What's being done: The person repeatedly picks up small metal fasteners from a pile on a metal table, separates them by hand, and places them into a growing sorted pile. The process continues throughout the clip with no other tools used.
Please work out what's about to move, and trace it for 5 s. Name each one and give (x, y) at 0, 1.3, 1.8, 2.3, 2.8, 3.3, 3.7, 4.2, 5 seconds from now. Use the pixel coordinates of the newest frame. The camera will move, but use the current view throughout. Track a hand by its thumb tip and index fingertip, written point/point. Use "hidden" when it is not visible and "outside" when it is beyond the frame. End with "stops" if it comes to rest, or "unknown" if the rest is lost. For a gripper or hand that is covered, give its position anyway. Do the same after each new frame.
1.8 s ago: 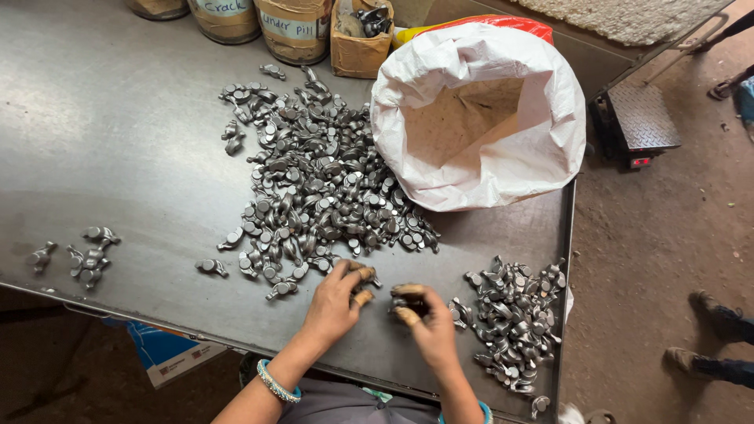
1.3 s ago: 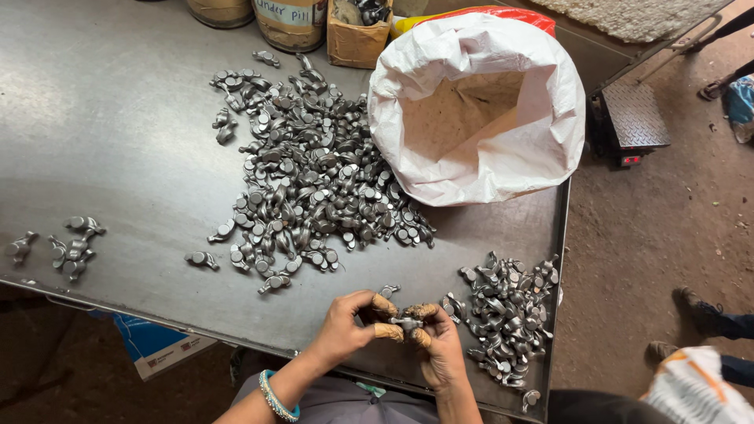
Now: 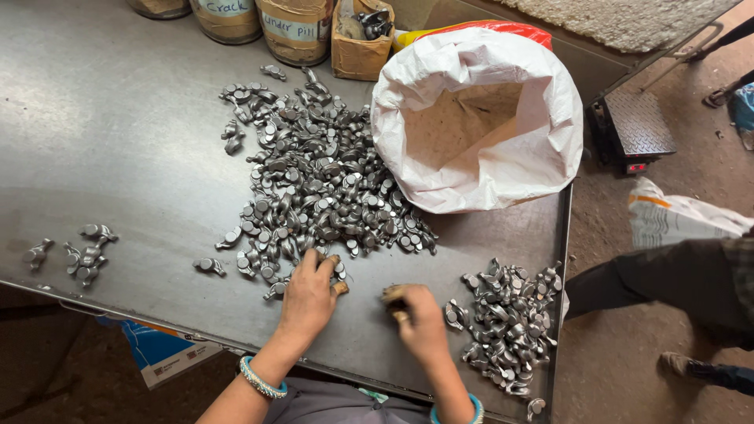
small metal fastener: hidden (352, 284) (348, 288) (413, 317) (474, 326) hidden hidden hidden hidden
small metal fastener: hidden (373, 292) (373, 292) (373, 292) (373, 292) (389, 304) (395, 314) (399, 320) hidden
small metal fastener: (210, 266) (210, 266) (210, 266) (210, 266) (210, 266) (210, 266) (210, 266) (210, 266) (281, 298)
left hand: (343, 287)/(336, 259) (365, 319)/(349, 267) (354, 303)/(343, 265) (384, 323)/(378, 280) (375, 316)/(365, 272) (368, 305)/(372, 268) (390, 332)/(384, 301) (390, 329)/(389, 305) (268, 289)/(247, 217)
right hand: (397, 314)/(392, 297) (492, 334)/(505, 325) (362, 287)/(358, 265) (426, 318)/(436, 303) (491, 333)/(482, 320) (392, 304)/(397, 283) (417, 324)/(413, 310) (414, 334)/(420, 320) (365, 266)/(369, 242)

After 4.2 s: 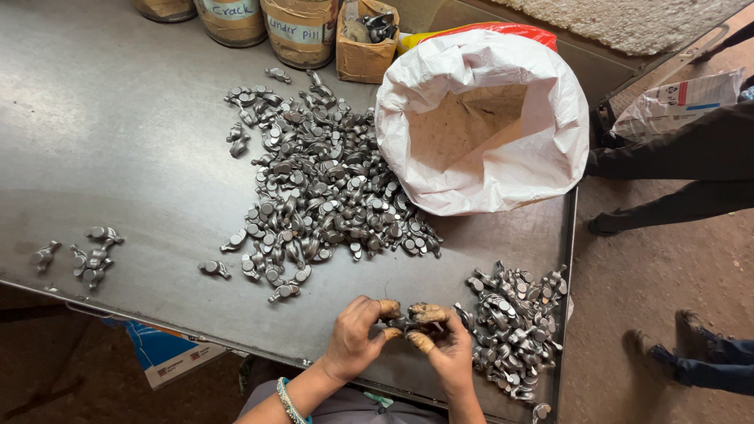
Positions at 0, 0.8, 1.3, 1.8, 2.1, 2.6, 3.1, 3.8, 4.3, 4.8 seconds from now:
small metal fastener: (214, 269) (285, 300) (325, 342) (326, 340) (327, 339) (432, 339) (438, 338) hidden hidden hidden
small metal fastener: hidden hidden hidden hidden hidden hidden hidden (411, 317) (422, 324) (440, 337)
left hand: (394, 331)/(393, 308) (271, 291)/(251, 219) (338, 314)/(319, 254) (356, 328)/(351, 285) (331, 356)/(333, 302) (369, 326)/(361, 290) (371, 315)/(371, 284) (373, 323)/(364, 293) stops
right hand: (418, 337)/(423, 323) (369, 268)/(373, 244) (368, 254)/(372, 239) (500, 326)/(515, 323) (422, 337)/(430, 316) (452, 343)/(443, 317) (450, 344)/(455, 318) (406, 327)/(423, 304) (420, 336)/(430, 311) (437, 347)/(444, 324)

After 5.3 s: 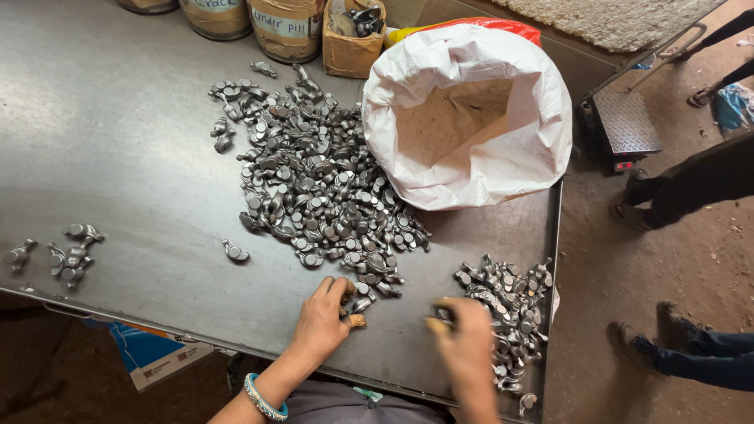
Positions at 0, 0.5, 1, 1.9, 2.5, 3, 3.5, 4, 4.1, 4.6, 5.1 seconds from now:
small metal fastener: hidden hidden hidden hidden (386, 287) (413, 319) (420, 327) (519, 315) (509, 313) hidden hidden
small metal fastener: hidden hidden hidden hidden hidden hidden hidden (394, 310) (394, 310) (392, 310) (402, 325)
left hand: (362, 320)/(351, 293) (359, 315)/(344, 293) (383, 338)/(374, 308) (368, 321)/(353, 278) (363, 318)/(351, 283) (369, 321)/(355, 284) (371, 323)/(356, 285) (374, 323)/(363, 281) (373, 323)/(366, 280) (363, 322)/(357, 283) (389, 334)/(385, 314)
right hand: (429, 322)/(441, 303) (393, 330)/(404, 307) (415, 333)/(426, 310) (474, 334)/(479, 311) (382, 297)/(388, 275) (417, 330)/(426, 301) (423, 337)/(432, 310) (509, 317)/(514, 309) (506, 310)/(513, 300) (392, 318)/(399, 300) (414, 332)/(422, 310)

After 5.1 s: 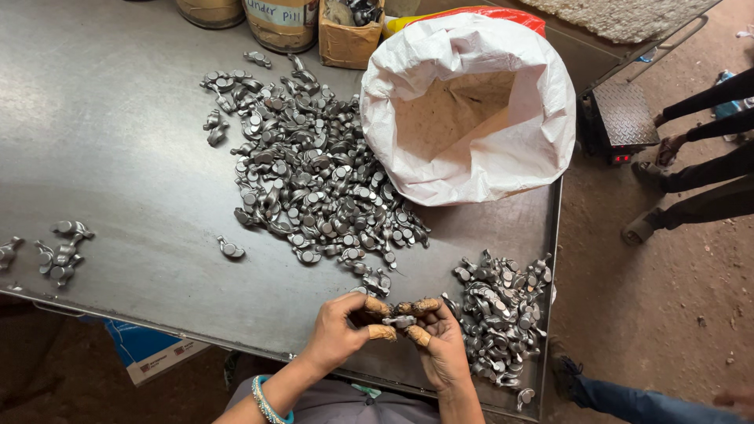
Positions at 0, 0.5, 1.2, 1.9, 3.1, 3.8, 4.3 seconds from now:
small metal fastener: (401, 320) (462, 313) hidden hidden hidden hidden hidden
small metal fastener: hidden hidden (370, 279) (395, 309) (489, 285) hidden hidden
small metal fastener: hidden hidden hidden hidden (371, 286) (395, 299) (521, 301)
left hand: (388, 330)/(383, 310) (390, 328)/(381, 299) (359, 316)/(365, 278) (386, 323)/(382, 300) (355, 312)/(351, 258) (369, 326)/(367, 267) (357, 309)/(352, 266)
right hand: (412, 327)/(420, 306) (466, 320)/(466, 309) (378, 280)/(371, 259) (417, 306)/(426, 296) (488, 287)/(489, 277) (405, 310)/(421, 298) (517, 296)/(526, 294)

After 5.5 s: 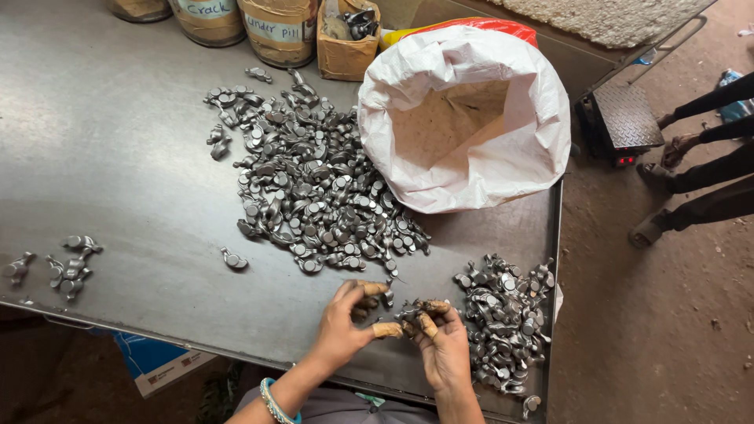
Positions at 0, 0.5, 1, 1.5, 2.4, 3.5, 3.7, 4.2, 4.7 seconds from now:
small metal fastener: (409, 314) (403, 327) (540, 323) hidden hidden hidden hidden hidden hidden
small metal fastener: (388, 297) (388, 297) (389, 305) (390, 313) (434, 304) hidden hidden hidden hidden
small metal fastener: hidden hidden hidden hidden hidden (430, 325) (428, 320) (423, 312) (411, 317)
left hand: (392, 328)/(383, 294) (386, 318)/(387, 315) (405, 296)/(399, 275) (376, 296)/(371, 290) (382, 305)/(387, 295) (389, 312)/(387, 292) (389, 318)/(389, 301) (388, 319)/(385, 297) (393, 309)/(393, 292)
right hand: (426, 317)/(430, 306) (411, 330)/(413, 316) (532, 314)/(541, 306) (391, 332)/(406, 305) (442, 317)/(444, 307) (439, 327)/(432, 303) (434, 325)/(433, 303) (432, 319)/(431, 298) (417, 322)/(422, 301)

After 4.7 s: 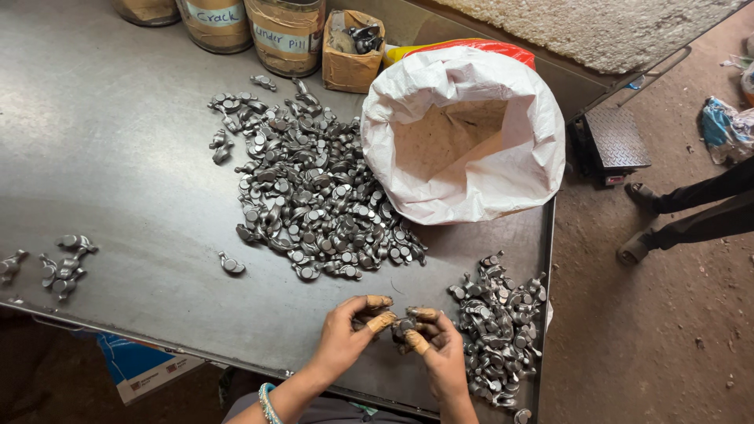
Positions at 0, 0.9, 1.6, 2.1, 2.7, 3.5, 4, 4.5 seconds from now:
small metal fastener: (372, 316) (379, 331) (372, 330) (342, 301) (355, 299) (272, 240) (300, 70) hidden
left hand: (386, 319)/(387, 301) (385, 307)/(387, 312) (376, 316)/(366, 327) (329, 300)/(321, 306) (346, 288)/(337, 300) (263, 219)/(277, 226) (293, 31)/(299, 67) (318, 131)/(294, 91)
right hand: (410, 332)/(415, 312) (411, 335)/(418, 317) (412, 339)/(415, 327) (400, 335)/(408, 314) (386, 328)/(381, 302) unknown

